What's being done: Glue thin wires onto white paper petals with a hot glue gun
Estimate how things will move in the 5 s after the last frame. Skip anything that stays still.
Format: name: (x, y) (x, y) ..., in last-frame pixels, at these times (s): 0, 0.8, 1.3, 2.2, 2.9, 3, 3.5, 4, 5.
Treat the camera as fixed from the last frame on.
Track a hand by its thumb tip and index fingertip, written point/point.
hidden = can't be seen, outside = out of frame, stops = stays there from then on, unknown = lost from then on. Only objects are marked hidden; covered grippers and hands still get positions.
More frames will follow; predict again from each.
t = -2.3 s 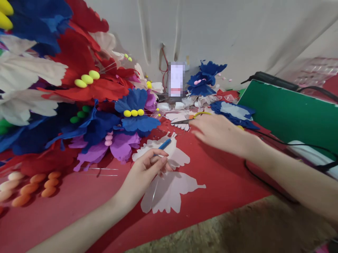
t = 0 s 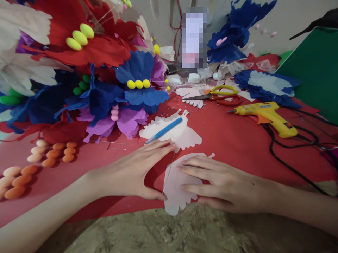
white paper petal: (181, 183) (182, 182) (179, 180) (182, 173) (183, 167) stops
thin metal wire: (168, 173) (170, 172) (174, 183) (176, 176) (172, 164) (172, 163) (173, 159) (178, 162) (178, 167)
left hand: (165, 201)/(177, 149) (169, 203)/(175, 146) (166, 219)/(178, 155) (178, 211)/(179, 153) (178, 189)/(181, 144) (179, 193)/(181, 144) (175, 187)/(178, 137) (180, 194)/(182, 142) (182, 198)/(181, 148)
right hand: (196, 201)/(181, 191) (199, 180)/(184, 167) (183, 150)/(174, 140) (199, 176)/(183, 167) stops

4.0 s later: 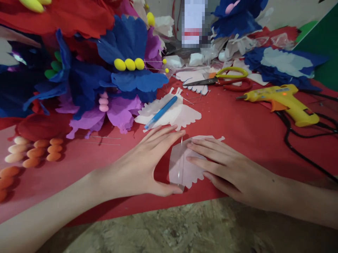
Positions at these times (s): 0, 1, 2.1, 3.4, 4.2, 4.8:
yellow hot glue gun: (283, 99) (283, 99) (283, 99) (286, 92) (215, 125) (207, 138)
thin metal wire: (181, 159) (180, 163) (178, 163) (178, 166) stops
left hand: (184, 194)/(185, 135) (186, 198)/(184, 142) (185, 196)/(184, 143) (181, 192)/(182, 147) stops
right hand: (207, 172)/(185, 160) (207, 173)/(186, 162) (207, 172)/(186, 162) (296, 100)/(301, 103) (217, 146)/(227, 121) (216, 153)/(226, 141)

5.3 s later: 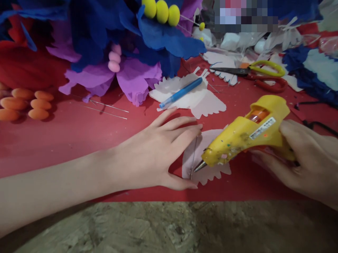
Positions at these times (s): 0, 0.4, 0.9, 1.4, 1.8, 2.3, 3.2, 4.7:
yellow hot glue gun: (254, 130) (258, 123) (264, 114) (266, 109) (282, 118) (258, 130) (260, 125) (263, 128)
left hand: (196, 185)/(201, 134) (197, 185)/(202, 134) (196, 183)/(195, 145) (197, 184)/(187, 156) (197, 185)/(193, 149) (197, 185)/(194, 150) (196, 185)/(190, 155) (196, 188)/(192, 151)
right hand: (256, 154)/(259, 139) (255, 151)/(263, 138) (259, 136)/(264, 117) (262, 133)/(269, 112) (248, 149)/(282, 139) (244, 157)/(263, 129) (248, 150)/(264, 130) (260, 147)/(271, 145)

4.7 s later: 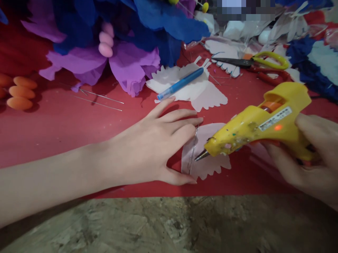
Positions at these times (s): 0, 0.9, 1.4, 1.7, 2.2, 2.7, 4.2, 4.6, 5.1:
yellow hot glue gun: (266, 122) (262, 120) (269, 113) (268, 112) (283, 86) (300, 81) (300, 96) stops
white paper petal: (208, 95) (208, 95) (208, 95) (208, 95) (208, 95) (208, 95) hidden (256, 113) (236, 151)
left hand: (195, 183)/(192, 145) (195, 180)/(189, 146) (193, 182)/(182, 153) (194, 183)/(184, 153) (195, 189)/(183, 153) (184, 117)/(195, 114) unknown
right hand: (263, 141)/(273, 139) (260, 137)/(266, 125) (253, 133)/(284, 117) (259, 128)/(287, 111) (280, 110)/(281, 96) (291, 91)/(297, 97) unknown

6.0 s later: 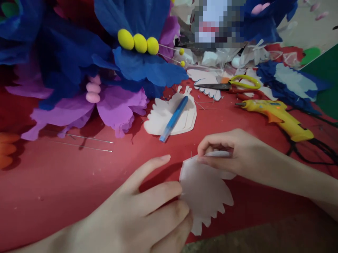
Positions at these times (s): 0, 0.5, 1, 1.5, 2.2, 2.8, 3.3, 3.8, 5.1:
white paper petal: (203, 191) (203, 188) (203, 188) (202, 183) (202, 187) (202, 187) (208, 183) (217, 192) (209, 191)
left hand: (182, 216)/(191, 225) (176, 211)/(189, 219) (174, 218)/(192, 220) (165, 247)/(206, 220) (194, 249)/(204, 178) (172, 162)/(178, 172) (197, 172)/(190, 179) (230, 180)/(229, 198) (230, 182)/(202, 213)
right hand: (196, 160)/(203, 163) (196, 158)/(201, 163) (197, 156)/(201, 162) (198, 158)/(200, 161) (199, 157)/(198, 159) (214, 158)/(205, 158) (220, 162)/(208, 150) (231, 172)/(229, 179) (231, 176)/(235, 180)

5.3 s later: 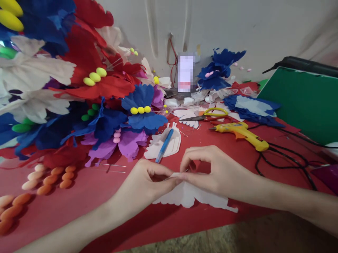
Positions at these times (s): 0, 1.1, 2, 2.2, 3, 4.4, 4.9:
white paper petal: (187, 191) (199, 165) (196, 177) stops
translucent glue stick: hidden hidden hidden hidden hidden (274, 113) (254, 139)
left hand: (184, 177)/(176, 196) (187, 174)/(181, 192) (196, 212)/(192, 169) (195, 205)/(192, 168) (192, 205)/(192, 168) (188, 198)/(192, 169) (187, 198)/(196, 168)
right hand: (180, 176)/(185, 181) (196, 148)/(200, 151) (184, 111)/(185, 106) (185, 112)/(185, 107) (183, 108)/(184, 103) (238, 110)/(235, 124) (249, 140)/(254, 133)

